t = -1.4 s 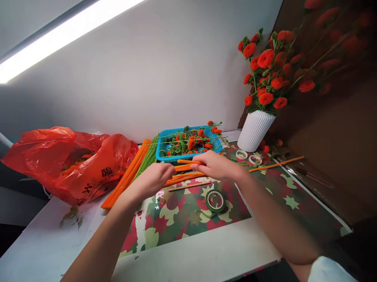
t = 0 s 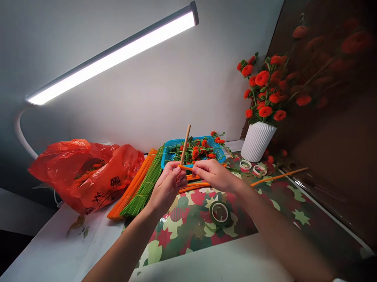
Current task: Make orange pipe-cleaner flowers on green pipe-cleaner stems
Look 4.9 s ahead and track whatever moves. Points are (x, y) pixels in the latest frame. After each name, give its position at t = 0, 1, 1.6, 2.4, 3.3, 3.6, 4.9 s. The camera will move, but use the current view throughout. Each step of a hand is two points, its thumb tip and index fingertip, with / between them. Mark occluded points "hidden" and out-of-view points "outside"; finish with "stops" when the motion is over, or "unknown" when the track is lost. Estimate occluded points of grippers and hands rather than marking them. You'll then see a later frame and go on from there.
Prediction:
thin wooden stick: (185, 147) (192, 152) (215, 196) hidden (213, 182) hidden (200, 182)
long orange pipe cleaner: (239, 183) (241, 214) (256, 186) (254, 184) (259, 196) (258, 184) (257, 178)
left hand: (184, 167)/(183, 167) (182, 167)/(180, 171) (193, 191)/(191, 199) (197, 181)/(191, 186) (195, 184)/(190, 187) (196, 188)/(191, 193) (197, 183)/(192, 192)
right hand: (193, 169)/(197, 179) (191, 177)/(193, 185) (202, 184)/(212, 191) (200, 184)/(198, 188) (201, 187)/(210, 192) (200, 183)/(206, 191) (200, 178)/(201, 183)

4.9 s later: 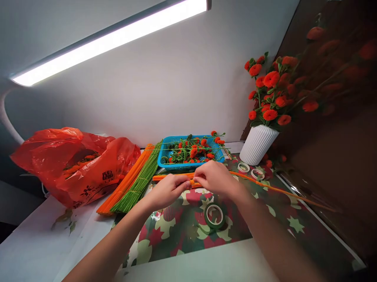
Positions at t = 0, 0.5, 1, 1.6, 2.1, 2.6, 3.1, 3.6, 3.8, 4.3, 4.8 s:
thin wooden stick: (197, 183) (188, 154) (202, 190) (193, 155) (191, 177) (192, 156) (197, 188) (194, 158) (194, 155) (214, 188) (200, 177)
long orange pipe cleaner: (256, 183) (239, 183) (243, 173) (229, 180) (231, 164) (227, 175) (227, 165) (232, 173) (231, 182) (204, 189) (197, 179)
left hand: (193, 183)/(188, 193) (182, 165)/(180, 177) (191, 190)/(182, 201) (181, 167)/(182, 179) (186, 180)/(179, 192) (182, 167)/(183, 177) (188, 188)/(182, 199) (186, 169)/(187, 180) (185, 169)/(187, 180) (197, 190)/(192, 202) (190, 182)/(183, 194)
right hand: (197, 178)/(197, 183) (188, 167)/(185, 169) (194, 185)/(199, 185) (190, 166)/(189, 169) (192, 175)/(192, 179) (191, 164)/(188, 163) (196, 183)/(195, 186) (194, 161)/(193, 164) (192, 161)/(191, 163) (209, 191)/(210, 191) (201, 173)/(200, 177)

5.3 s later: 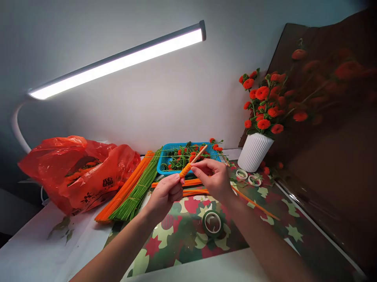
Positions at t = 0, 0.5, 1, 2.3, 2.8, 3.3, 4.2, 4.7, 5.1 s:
thin wooden stick: (192, 161) (198, 204) (193, 174) (194, 175) (192, 164) (205, 193) (192, 164) (198, 174) (200, 194)
long orange pipe cleaner: (187, 168) (192, 203) (189, 175) (189, 177) (188, 168) (197, 193) (189, 166) (192, 176) (194, 195)
left hand: (181, 175)/(182, 186) (186, 202)/(181, 213) (184, 179)/(179, 190) (185, 181)/(181, 192) (181, 173)/(181, 184) (187, 194)/(184, 206) (180, 173)/(180, 183) (181, 182)/(178, 193) (185, 195)/(179, 208)
right hand: (193, 168)/(190, 169) (199, 202)/(201, 201) (194, 172)/(194, 177) (197, 171)/(196, 177) (194, 166)/(192, 167) (206, 193)/(206, 193) (196, 165)/(194, 167) (202, 179)/(201, 176) (206, 197)/(204, 197)

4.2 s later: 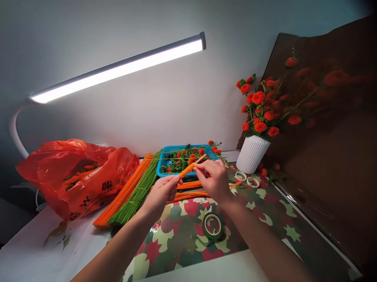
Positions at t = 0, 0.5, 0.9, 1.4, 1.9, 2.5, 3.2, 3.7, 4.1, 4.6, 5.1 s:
thin wooden stick: (191, 166) (197, 176) (200, 196) (197, 196) (194, 170) (195, 171) (199, 171) (198, 169) (200, 185) (197, 183) (194, 166)
long orange pipe cleaner: (188, 168) (192, 178) (194, 197) (192, 196) (191, 173) (193, 174) (196, 175) (195, 171) (195, 186) (192, 184) (192, 169)
left hand: (180, 176)/(180, 186) (182, 184)/(178, 196) (186, 197)/(179, 210) (184, 199)/(178, 211) (185, 179)/(184, 192) (188, 186)/(189, 196) (189, 186)/(190, 196) (186, 180)/(186, 193) (182, 189)/(177, 204) (183, 188)/(176, 200) (182, 177)/(179, 188)
right hand: (196, 167)/(194, 170) (202, 181)/(201, 178) (206, 198)/(204, 199) (205, 191)/(203, 198) (201, 165)/(197, 167) (201, 164)/(199, 165) (204, 167)/(201, 169) (204, 167)/(199, 169) (207, 187)/(206, 188) (203, 176)/(201, 181) (204, 161)/(200, 163)

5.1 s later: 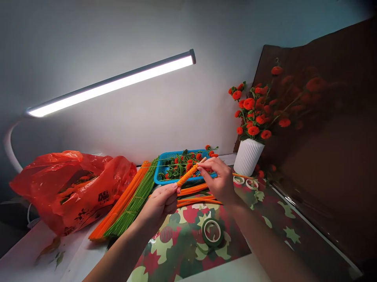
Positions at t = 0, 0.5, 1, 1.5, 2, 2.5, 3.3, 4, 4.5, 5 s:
thin wooden stick: (191, 172) (192, 191) (195, 177) (202, 190) (196, 204) (189, 193) (191, 176) (193, 178) (192, 178) (203, 208)
long orange pipe cleaner: (188, 175) (189, 192) (194, 178) (201, 191) (193, 204) (187, 194) (191, 176) (192, 179) (184, 185) (188, 208)
left hand: (180, 183)/(177, 195) (178, 198)/(169, 213) (188, 189)/(186, 202) (188, 199)/(182, 212) (182, 207)/(173, 221) (177, 199)/(167, 213) (183, 188)/(180, 200) (185, 187)/(181, 202) (184, 186)/(182, 201) (185, 206)/(180, 218)
right hand: (200, 167)/(197, 168) (199, 184)/(204, 183) (203, 164)/(204, 170) (215, 188)/(216, 185) (209, 201)/(207, 204) (202, 183)/(199, 189) (202, 160)/(201, 166) (203, 169)/(203, 172) (186, 184)/(186, 187) (194, 202)/(193, 204)

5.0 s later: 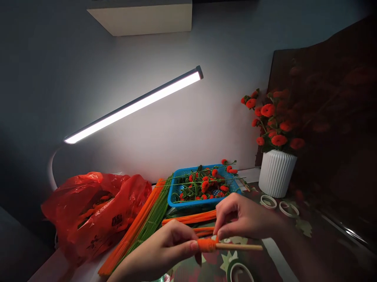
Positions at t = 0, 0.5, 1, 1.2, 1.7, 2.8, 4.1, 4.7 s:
thin wooden stick: (227, 246) (202, 192) (211, 216) (207, 202) (222, 218) (220, 224) (220, 230) (206, 190)
long orange pipe cleaner: (207, 245) (196, 201) (203, 220) (201, 206) (210, 221) (211, 227) (212, 231) (202, 197)
left hand: (203, 243)/(198, 258) (192, 208)/(193, 224) (202, 224)/(194, 245) (201, 211)/(198, 229) (201, 227)/(199, 248) (202, 232)/(198, 250) (206, 234)/(199, 251) (196, 209)/(196, 224)
right hand: (214, 236)/(214, 238) (205, 198)/(203, 204) (213, 212)/(212, 220) (210, 197)/(208, 203) (221, 222)/(222, 221) (221, 224)/(223, 222) (224, 222)/(223, 231) (214, 192)/(210, 191)

